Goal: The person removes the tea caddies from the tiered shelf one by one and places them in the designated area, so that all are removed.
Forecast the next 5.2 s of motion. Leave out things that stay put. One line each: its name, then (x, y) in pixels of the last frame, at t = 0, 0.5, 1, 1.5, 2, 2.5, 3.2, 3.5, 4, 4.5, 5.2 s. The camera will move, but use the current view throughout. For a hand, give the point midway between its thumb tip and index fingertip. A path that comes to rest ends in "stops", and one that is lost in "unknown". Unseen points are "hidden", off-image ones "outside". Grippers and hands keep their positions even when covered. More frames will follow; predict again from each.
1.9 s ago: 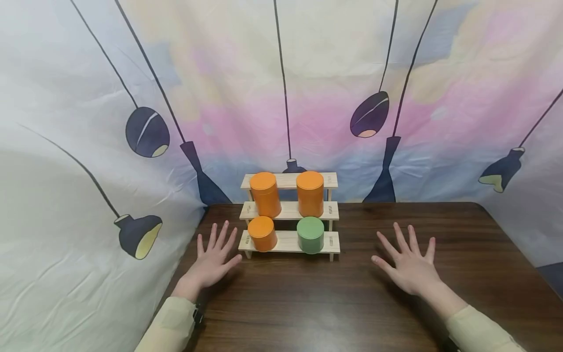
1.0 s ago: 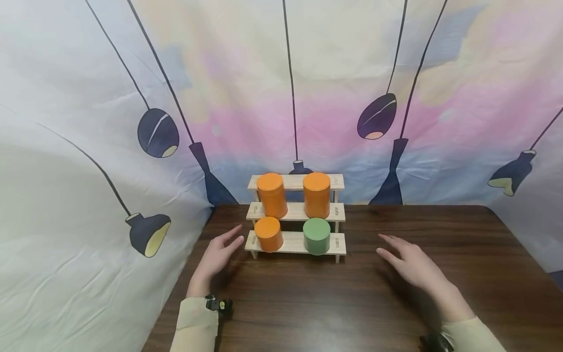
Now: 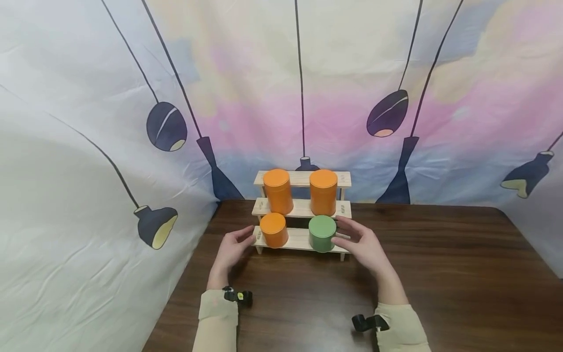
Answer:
short green tea caddy: (322, 233) (322, 233) (322, 233) (322, 233) (322, 233) (322, 234) (324, 235) (324, 235) (325, 235) (326, 236) (336, 243)
right hand: (327, 229) (319, 229) (319, 230) (319, 233) (319, 233) (320, 234) (321, 234) (321, 235) (323, 234) (324, 235) (334, 241)

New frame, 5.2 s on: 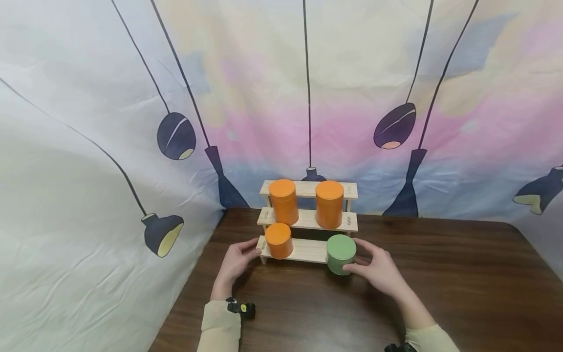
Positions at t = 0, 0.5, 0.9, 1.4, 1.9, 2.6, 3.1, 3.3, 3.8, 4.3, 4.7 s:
short green tea caddy: (341, 254) (357, 260) (373, 260) (381, 252) (381, 247) (375, 237) stops
right hand: (340, 252) (358, 259) (374, 259) (381, 251) (382, 245) (375, 235) stops

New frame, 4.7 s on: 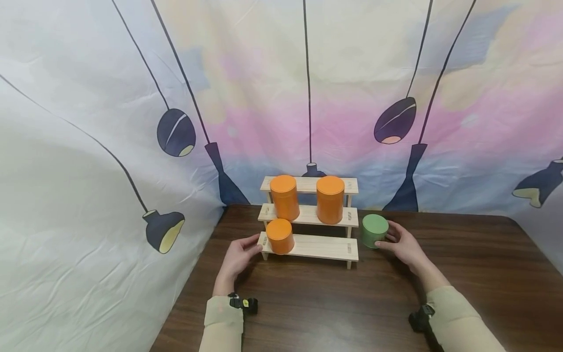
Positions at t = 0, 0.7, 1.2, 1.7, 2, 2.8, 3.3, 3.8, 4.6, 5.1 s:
right hand: (375, 232) (382, 237) (388, 237) (390, 235) (386, 233) (344, 242) (300, 238) (282, 237) (282, 236) (276, 234)

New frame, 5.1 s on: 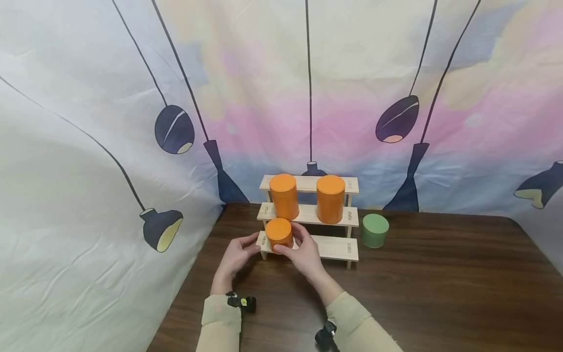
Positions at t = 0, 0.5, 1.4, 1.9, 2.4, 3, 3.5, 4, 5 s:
short orange tea caddy: (280, 235) (280, 235) (279, 235) (280, 235) (281, 237) (285, 238) (290, 240) (292, 244) (351, 234)
right hand: (275, 233) (274, 233) (274, 234) (274, 234) (276, 234) (282, 235) (286, 239) (288, 243) (350, 234)

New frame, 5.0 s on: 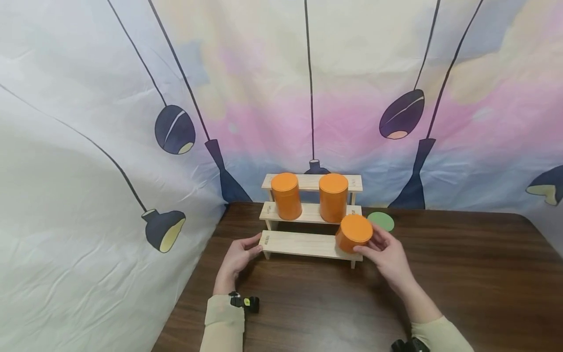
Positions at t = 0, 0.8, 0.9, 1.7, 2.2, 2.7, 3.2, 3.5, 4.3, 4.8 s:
short orange tea caddy: (355, 234) (398, 219) (402, 220) (417, 225) (410, 234) stops
right hand: (354, 234) (399, 220) (402, 221) (417, 225) (410, 233) (410, 234) unknown

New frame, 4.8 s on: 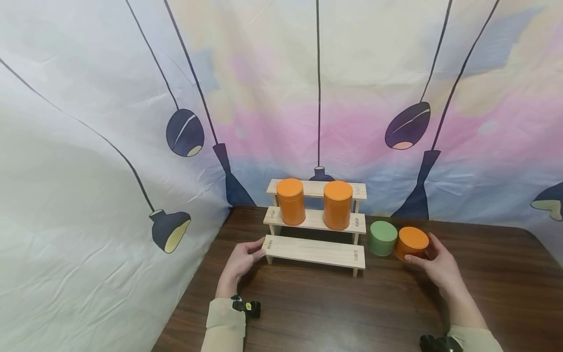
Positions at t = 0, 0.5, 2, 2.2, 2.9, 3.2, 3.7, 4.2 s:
left hand: (258, 246) (252, 232) (262, 214) stops
right hand: (415, 244) (414, 231) (334, 206) stops

